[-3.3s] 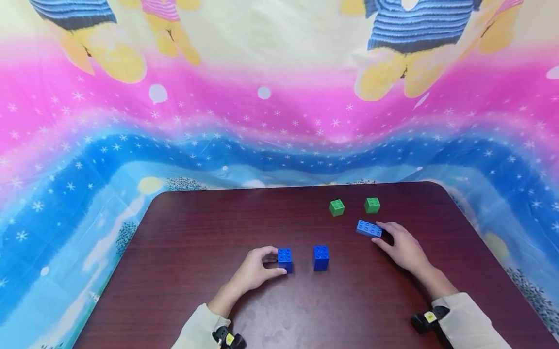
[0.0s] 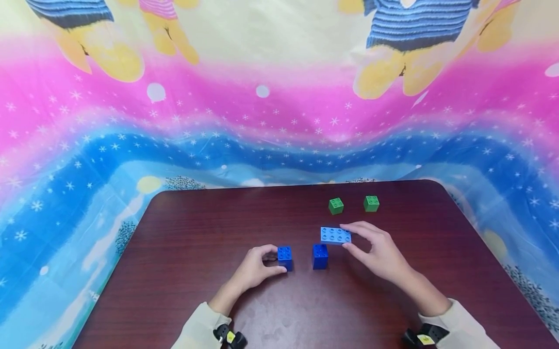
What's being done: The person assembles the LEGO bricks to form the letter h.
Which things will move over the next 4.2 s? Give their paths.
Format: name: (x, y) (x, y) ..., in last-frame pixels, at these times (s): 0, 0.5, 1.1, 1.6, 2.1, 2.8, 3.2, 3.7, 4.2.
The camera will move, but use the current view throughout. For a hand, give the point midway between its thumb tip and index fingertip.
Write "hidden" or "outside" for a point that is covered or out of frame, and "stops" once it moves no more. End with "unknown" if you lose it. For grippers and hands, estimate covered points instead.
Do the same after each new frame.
light blue 2x4 brick: (335, 236) (324, 237) (307, 241) (300, 243) (293, 246) stops
left hand: (286, 264) (286, 264) (287, 263) (288, 261) (282, 254) stops
right hand: (345, 238) (333, 239) (316, 243) (307, 245) (300, 247) (299, 251) (298, 250) (308, 246) (321, 251)

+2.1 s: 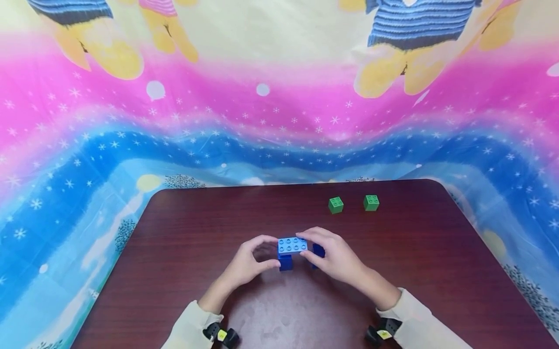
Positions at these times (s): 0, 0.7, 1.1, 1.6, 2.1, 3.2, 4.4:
dark blue square brick: (319, 253) (319, 253) (319, 253) (319, 253) (318, 255) (307, 258) (308, 258)
right hand: (300, 246) (299, 250) (298, 249) (308, 245) (321, 250) (301, 246) (303, 247)

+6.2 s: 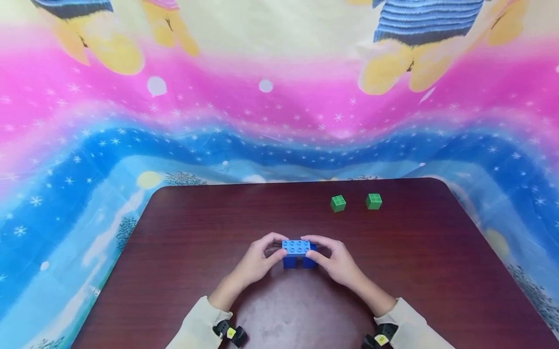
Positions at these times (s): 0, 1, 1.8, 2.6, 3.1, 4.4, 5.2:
green square brick: (374, 202) (374, 202) (374, 202) (374, 202) (374, 201) (376, 206) (383, 209)
right hand: (306, 247) (333, 235) (375, 212) (384, 198) (380, 198) (382, 202) (389, 205)

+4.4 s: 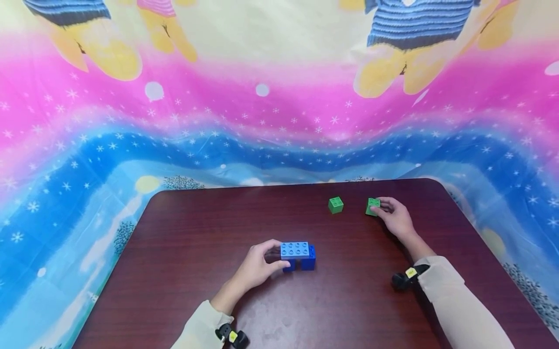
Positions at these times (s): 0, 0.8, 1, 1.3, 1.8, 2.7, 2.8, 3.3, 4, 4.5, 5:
green square brick: (373, 207) (379, 209) (380, 208) (377, 209) (368, 213) (339, 225) (336, 227) (320, 233) (297, 241) (289, 247) (290, 244)
right hand: (379, 203) (386, 206) (386, 206) (383, 207) (374, 211) (343, 226) (340, 228) (323, 234) (299, 243) (291, 249) (291, 245)

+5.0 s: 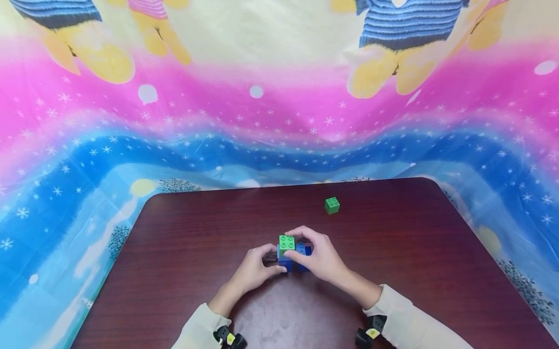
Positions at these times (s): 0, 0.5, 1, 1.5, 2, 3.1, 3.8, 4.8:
right hand: (287, 246) (285, 245) (283, 245) (282, 246) (283, 248) (286, 246) (320, 228) (348, 202)

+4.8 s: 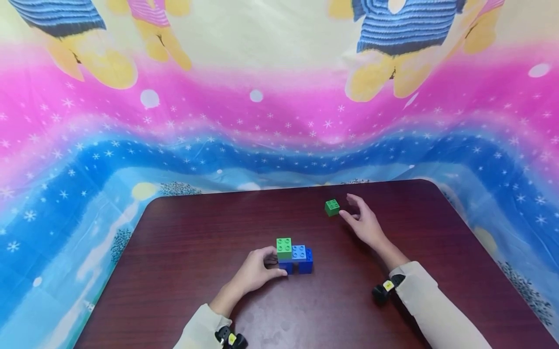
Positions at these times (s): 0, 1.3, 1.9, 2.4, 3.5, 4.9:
green square brick: (332, 207) (332, 206) (331, 209) (334, 210) (348, 210) (335, 214)
right hand: (347, 203) (337, 203) (334, 206) (336, 209) (349, 209) (335, 212)

